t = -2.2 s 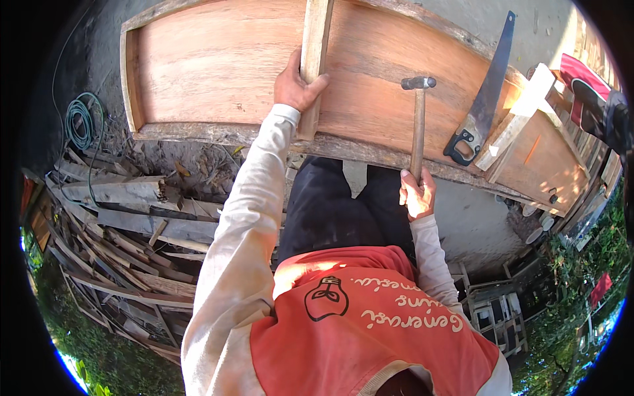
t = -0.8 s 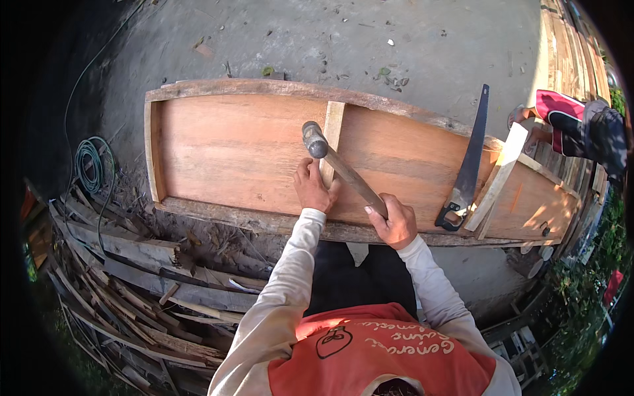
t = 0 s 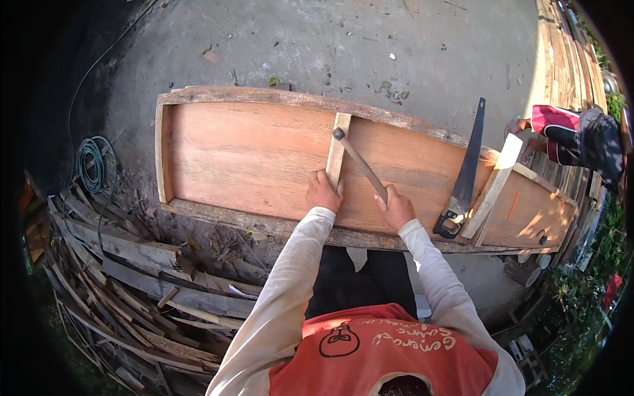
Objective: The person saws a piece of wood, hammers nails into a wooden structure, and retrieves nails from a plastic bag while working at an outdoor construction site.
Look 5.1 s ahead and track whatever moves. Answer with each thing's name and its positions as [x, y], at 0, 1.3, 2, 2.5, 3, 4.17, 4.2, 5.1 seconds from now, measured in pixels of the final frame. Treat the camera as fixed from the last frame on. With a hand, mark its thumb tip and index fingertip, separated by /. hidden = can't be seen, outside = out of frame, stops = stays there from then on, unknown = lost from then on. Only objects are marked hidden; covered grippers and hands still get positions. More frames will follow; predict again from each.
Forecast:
ball-peen hammer with wooden handle: [361, 162] [367, 163] [312, 168] [299, 165] [306, 147] [386, 176] [389, 177] [391, 167]
left hand: [339, 187]/[320, 174] [332, 186]/[315, 177] [322, 197]/[307, 187] [326, 193]/[310, 181] [325, 190]/[310, 180] [348, 186]/[331, 178] [347, 186]/[331, 178] [350, 180]/[334, 172]
right hand: [372, 204]/[384, 200] [369, 197]/[380, 192] [344, 193]/[337, 164] [339, 194]/[336, 168] [353, 188]/[351, 162] [376, 205]/[376, 212] [379, 210]/[380, 216] [374, 188]/[371, 197]

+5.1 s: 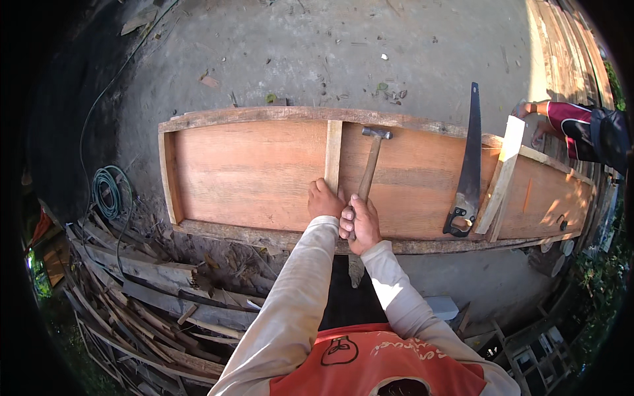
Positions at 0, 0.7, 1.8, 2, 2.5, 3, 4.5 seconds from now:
ball-peen hammer with wooden handle: [369, 172] [364, 204] [423, 312] [459, 313] [487, 314] [505, 314] [558, 277]
short wooden cross brace: [332, 166] [329, 169] [341, 176] [339, 165] stops
left hand: [340, 190]/[323, 184] [339, 194]/[320, 186] [372, 200]/[346, 188] [386, 217]/[357, 200] [511, 287]/[513, 276] [558, 247]/[557, 236] [602, 189]/[602, 185]
right hand: [353, 195]/[353, 204] [371, 242]/[380, 237] [427, 331]/[434, 327] [449, 333]/[448, 330] [451, 342]/[448, 344] [500, 325]/[496, 329] [561, 280]/[556, 283]

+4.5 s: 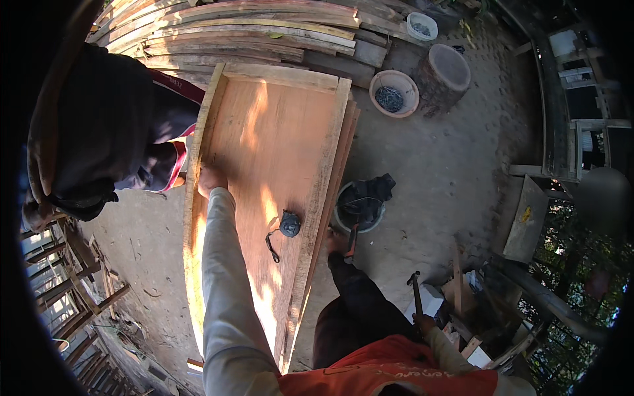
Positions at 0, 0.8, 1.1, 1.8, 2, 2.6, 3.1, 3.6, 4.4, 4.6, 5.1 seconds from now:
ball-peen hammer with wooden handle: [417, 298] [381, 314] [388, 321] [396, 268] [391, 260] [389, 262] [370, 248] [367, 277] [366, 262] [366, 259] [387, 259]
black plastic bag: [365, 198] [365, 198] [365, 198] [391, 211] [393, 218] [408, 231] [418, 223] [393, 233] [409, 207] [409, 207] [404, 222]
left hand: [214, 168]/[208, 170] [380, 312]/[383, 310] [387, 307]/[388, 308] [400, 260]/[398, 257] [392, 253]/[391, 249] [395, 255]/[385, 250] [377, 244]/[373, 244] [371, 269]/[373, 271] [370, 255]/[372, 258] [375, 253]/[375, 257] [392, 256]/[388, 251]
right hand: [414, 314]/[413, 322] [405, 331]/[413, 323] [394, 280]/[394, 264] [396, 245]/[401, 245] [395, 259]/[396, 257] [409, 265]/[405, 261] [406, 259]/[401, 255] [398, 246]/[393, 243] [383, 229]/[381, 228] [376, 237]/[375, 236] [405, 246]/[404, 244]

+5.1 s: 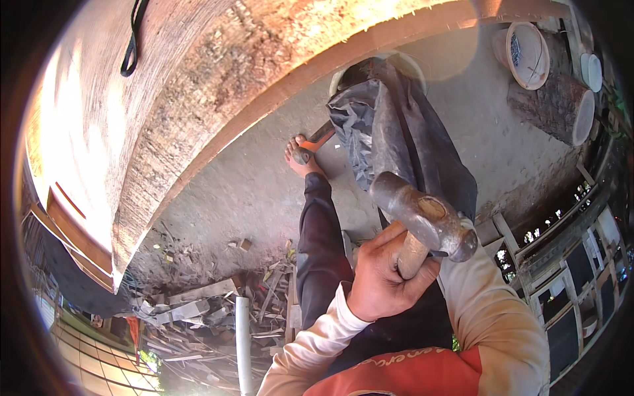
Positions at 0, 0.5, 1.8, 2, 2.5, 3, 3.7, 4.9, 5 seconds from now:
ball-peen hammer with wooden handle: [412, 255] [439, 252] [265, 380] [244, 383] [227, 384] [190, 362] [105, 324] [71, 309] [66, 302]
black plastic bag: [396, 139] [422, 150] hidden hidden hidden hidden hidden hidden hidden
handful of nails: hidden hidden [284, 304] [181, 314] [131, 275] [120, 257] stops
left hand: [434, 262]/[438, 240] [460, 267]/[447, 260] [251, 378]/[253, 374] [234, 380]/[237, 380] [227, 384]/[226, 382] [189, 362]/[188, 361] [111, 328]/[111, 325] [67, 271]/[68, 270] [65, 268]/[67, 267]
right hand: [413, 204]/[409, 196] [418, 210]/[416, 204] outside outside [135, 340]/[135, 340] [118, 320]/[116, 315] [113, 335]/[111, 327] [73, 314]/[73, 308] [69, 307]/[68, 302]

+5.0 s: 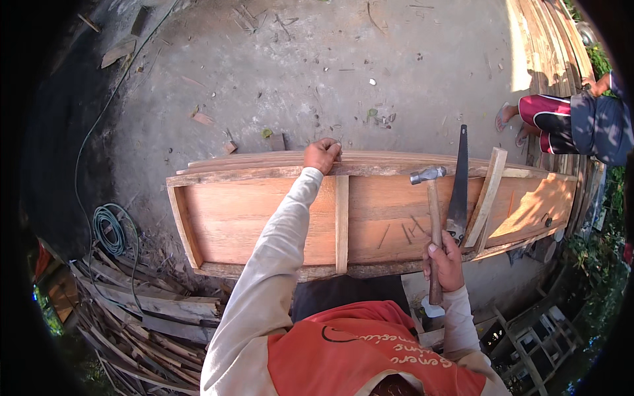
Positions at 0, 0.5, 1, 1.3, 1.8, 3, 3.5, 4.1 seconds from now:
ball-peen hammer with wooden handle: [436, 226] [390, 131] [374, 109] [367, 89] [366, 112] [375, 89] [384, 97] [383, 42]
left hand: [338, 144]/[338, 149] [339, 126]/[340, 128] [336, 126]/[336, 127] [338, 128]/[338, 130] [338, 130]/[337, 131] [337, 165]/[320, 140] [334, 168]/[317, 143] [331, 168]/[316, 144]
right hand: [432, 244]/[428, 229] [393, 140]/[390, 133] [376, 111]/[374, 111] [368, 96]/[368, 96] [368, 105]/[368, 107] [378, 89]/[379, 92] [385, 102]/[386, 100] [374, 67]/[376, 66]

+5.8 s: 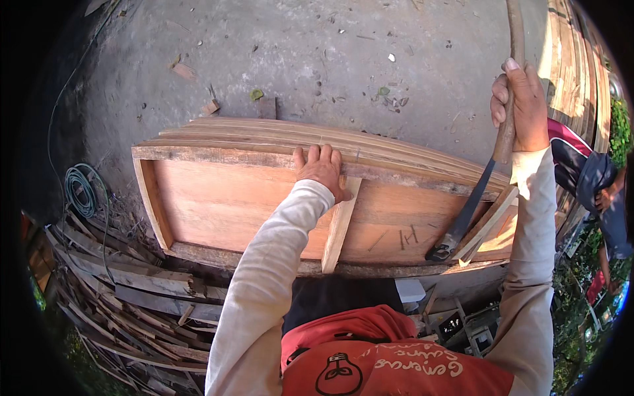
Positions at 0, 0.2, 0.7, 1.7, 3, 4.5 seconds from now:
ball-peen hammer with wooden handle: [516, 54] [426, 166] [462, 118] [355, 159] [391, 172] [460, 85]
left hand: [349, 196]/[331, 152] [351, 201]/[333, 157] [347, 196]/[329, 152] [337, 211]/[310, 165] [341, 202]/[315, 156] [348, 193]/[319, 147]
right hand: [506, 61]/[496, 68] [435, 158]/[443, 161] [462, 135]/[466, 144] [384, 196]/[393, 172] [425, 155]/[430, 140] [434, 137]/[438, 127]

